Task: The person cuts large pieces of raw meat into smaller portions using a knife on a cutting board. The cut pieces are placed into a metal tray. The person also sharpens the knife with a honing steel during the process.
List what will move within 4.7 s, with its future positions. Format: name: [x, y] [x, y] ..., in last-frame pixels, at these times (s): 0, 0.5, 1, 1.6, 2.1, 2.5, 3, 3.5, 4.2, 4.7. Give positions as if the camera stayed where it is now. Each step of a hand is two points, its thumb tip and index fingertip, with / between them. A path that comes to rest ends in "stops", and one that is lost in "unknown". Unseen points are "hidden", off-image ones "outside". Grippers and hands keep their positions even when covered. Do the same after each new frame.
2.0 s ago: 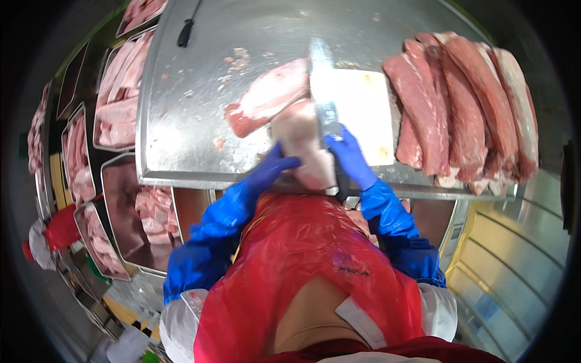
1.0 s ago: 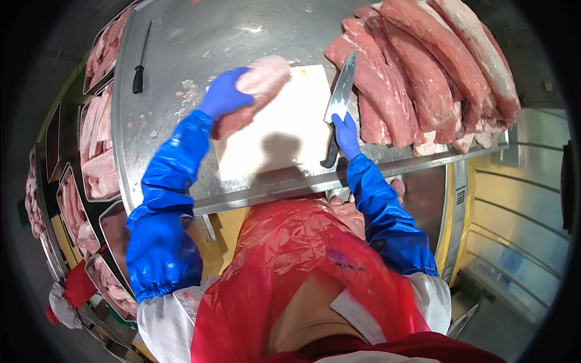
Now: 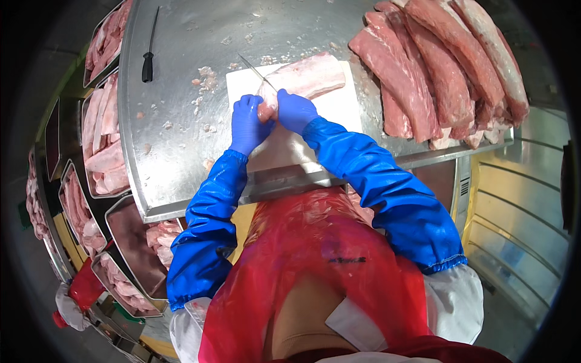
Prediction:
large black-handled knife: [266, 81] [382, 166] [340, 105] [426, 75] [389, 87] [336, 100] [285, 106] [286, 111] [332, 106] [239, 136]
fat-covered pork piece: [301, 80] [317, 92] [284, 94] hidden hidden hidden hidden hidden hidden hidden
wide streaked pork loin: [399, 80] [399, 80] [399, 80] [401, 75] [377, 95] [285, 111] [268, 121] [260, 111] [231, 128] [231, 128]
short lean pork portion: hidden hidden hidden hidden hidden hidden hidden [317, 96] [312, 126] [145, 252]
left hand: [272, 120]/[266, 103] [267, 106]/[268, 95] [284, 90]/[279, 77] [188, 163]/[194, 152] [369, 83]/[380, 87] [270, 108]/[257, 90] [265, 139]/[258, 108] [256, 113]/[243, 93] [315, 129]/[301, 109] [164, 229]/[148, 230]
right hand: [278, 106]/[283, 101] [390, 193]/[391, 189] [337, 120]/[336, 117] [425, 86]/[422, 85] [390, 100]/[388, 94] [335, 111]/[336, 108] [297, 136]/[301, 131] [296, 142]/[298, 137] [330, 118]/[327, 115] [245, 156]/[244, 152]

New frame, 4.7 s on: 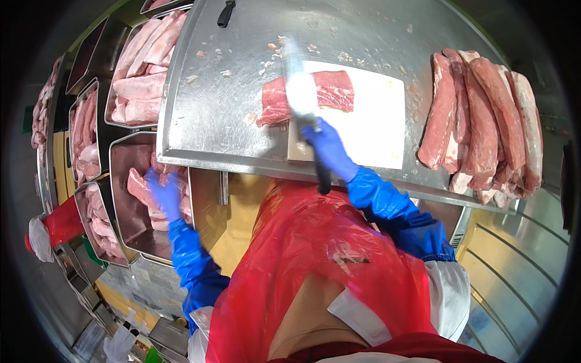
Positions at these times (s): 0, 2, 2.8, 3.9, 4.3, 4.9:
large black-handled knife: [304, 109] [339, 114] [454, 213] [446, 134] [441, 112] [443, 54]
wide streaked pork loin: [318, 93] [372, 110] [378, 108] hidden hidden hidden
small pork end piece: hidden [333, 127] [414, 170] hidden hidden hidden
long slender pork loin: [440, 111] [440, 111] [440, 111] [440, 111] [429, 114] [394, 69]
left hand: [177, 173]/[159, 168] [336, 131]/[337, 116] [399, 166]/[418, 137] [406, 120]/[408, 120] [425, 107]/[428, 117] [376, 64]/[364, 57]
right hand: [303, 129]/[301, 126] [346, 154]/[348, 146] [443, 221]/[441, 220] [442, 148]/[445, 139] [437, 122]/[438, 113] [449, 45]/[423, 16]

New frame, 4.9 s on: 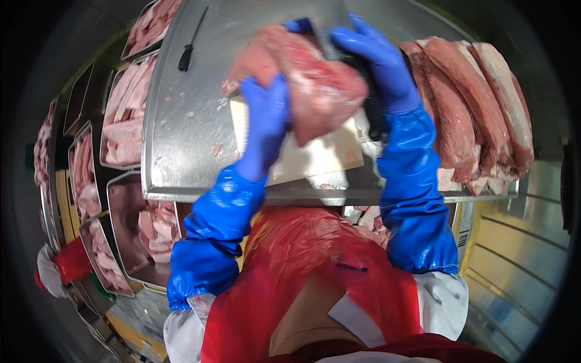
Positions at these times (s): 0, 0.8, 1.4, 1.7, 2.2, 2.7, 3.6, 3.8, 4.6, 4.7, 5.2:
large black-handled knife: [343, 45] [308, 113] [291, 102] [334, 185] [361, 140] [358, 106] [384, 145] [352, 146] [351, 125] [342, 117] [345, 94]
long slender pork loin: [300, 82] [271, 116] [280, 108] [233, 104] [217, 108] [232, 109] [316, 111] [315, 114] [318, 117] [321, 125] [310, 99]
short rounded pork portion: hidden hidden [321, 95] [321, 95] [245, 120] hidden hidden hidden hidden hidden hidden
left hand: [283, 82]/[280, 77] [257, 149]/[238, 110] [264, 129]/[255, 98] [264, 102]/[243, 75] [233, 117]/[239, 108] [249, 142]/[226, 112] [294, 144]/[288, 110] [263, 147]/[247, 114] [299, 114]/[298, 111] [304, 127]/[306, 126] [308, 130]/[302, 101]
right hand: [338, 34]/[316, 15] [313, 138]/[317, 138] [301, 123]/[300, 120] [347, 206]/[348, 200] [357, 157]/[358, 158] [354, 118]/[358, 113] [377, 154]/[376, 153] [347, 169]/[349, 167] [347, 137]/[345, 131] [339, 126]/[337, 121] [342, 104]/[337, 96]

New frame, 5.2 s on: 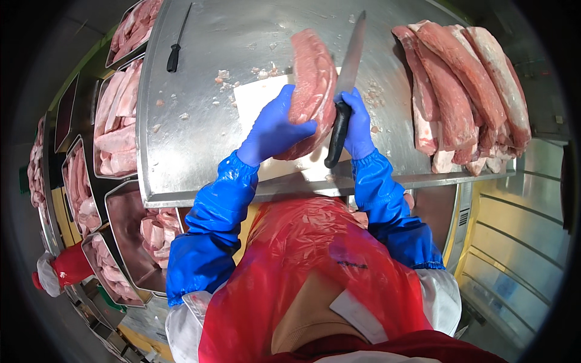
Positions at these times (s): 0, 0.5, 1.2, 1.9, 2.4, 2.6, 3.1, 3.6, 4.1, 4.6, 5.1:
large black-handled knife: [346, 83] [340, 131] [293, 119] [396, 162] [426, 141] [375, 140] [289, 114] [423, 177] [508, 114] [440, 73] [405, 76]
long slender pork loin: [310, 91] [299, 109] [311, 103] [313, 98] [315, 94] [287, 102] [133, 241] hidden hidden hidden hidden
small pork end piece: hidden hidden [284, 126] [239, 74] hidden hidden hidden hidden hidden hidden hidden
thick pink pork loin: [470, 73] [470, 73] [470, 73] [470, 73] [470, 73] [470, 73] [470, 73] [470, 73] [470, 73] [425, 88] [366, 82]
left hand: [312, 122]/[303, 93] [264, 136]/[252, 114] [288, 138]/[278, 119] [243, 88]/[237, 66] [326, 107]/[323, 75] [287, 95]/[284, 84] [127, 262]/[128, 259] [403, 102]/[407, 106] [457, 70]/[442, 75] [429, 56]/[432, 64] [390, 39]/[394, 49]
right hand: [344, 93]/[338, 86] [341, 159]/[343, 156] [306, 147]/[309, 139] [392, 186]/[392, 183] [415, 159]/[415, 157] [371, 156]/[371, 155] [296, 132]/[300, 131] [412, 190]/[411, 187] [507, 122]/[506, 115] [441, 87]/[436, 81] [404, 95]/[391, 87]

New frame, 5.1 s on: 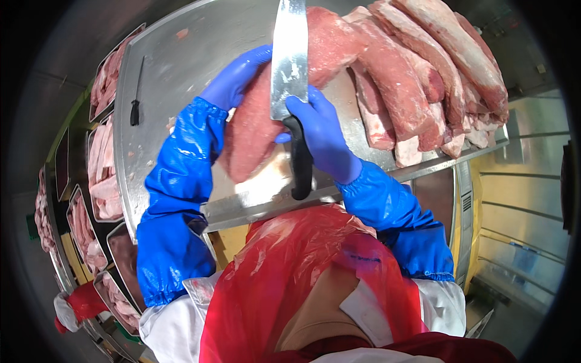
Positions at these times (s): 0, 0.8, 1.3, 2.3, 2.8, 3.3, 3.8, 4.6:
large black-handled knife: [290, 82] [303, 137] [337, 121] [290, 127] [337, 170] [339, 127] [153, 209] [298, 95]
white cutting board: [263, 159] [245, 153] [285, 140] stops
thick pink pork loin: [268, 100] [240, 146] [274, 140] [282, 132] [244, 129] [244, 140] [244, 140] [288, 145]
thick pink pork portion: hidden hidden hidden [325, 130] [325, 130] [283, 159] [119, 265] hidden
left hand: [276, 49]/[290, 56] [206, 133]/[190, 115] [259, 182]/[235, 143] [269, 170]/[254, 132] [270, 130]/[254, 101] [316, 147]/[301, 123] [129, 278]/[130, 274] [289, 166]/[269, 140]
right hand: [291, 103]/[279, 99] [303, 156]/[307, 140] [335, 145]/[337, 141] [304, 152]/[302, 145] [347, 194]/[348, 193] [337, 151]/[336, 137] [169, 227]/[165, 223] [299, 107]/[301, 102]

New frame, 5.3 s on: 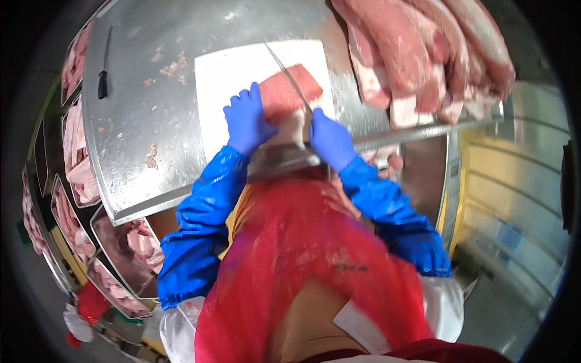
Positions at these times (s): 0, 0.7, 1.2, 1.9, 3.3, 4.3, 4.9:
large black-handled knife: [296, 88] [283, 75] [293, 76] [359, 95] [201, 98] [364, 80] [321, 110]
black-handled honing steel: [103, 73] [103, 73] [103, 73] [103, 73] [205, 143] [252, 200] [256, 206]
thick pink pork loin: [280, 95] [264, 82] [276, 92] [242, 76] stops
small pork slice: hidden [297, 68] [297, 68] [337, 103] hidden hidden hidden
left hand: [271, 125]/[254, 86] [270, 103]/[249, 66] [277, 113]/[264, 69] [336, 94]/[334, 88] [214, 150]/[219, 138] [266, 195]/[266, 189] [270, 205]/[269, 197]
right hand: [312, 123]/[315, 118] [300, 104]/[301, 100] [303, 107]/[307, 103] [357, 113]/[356, 106] [232, 113]/[254, 104] [360, 108]/[368, 115] [333, 130]/[350, 120]

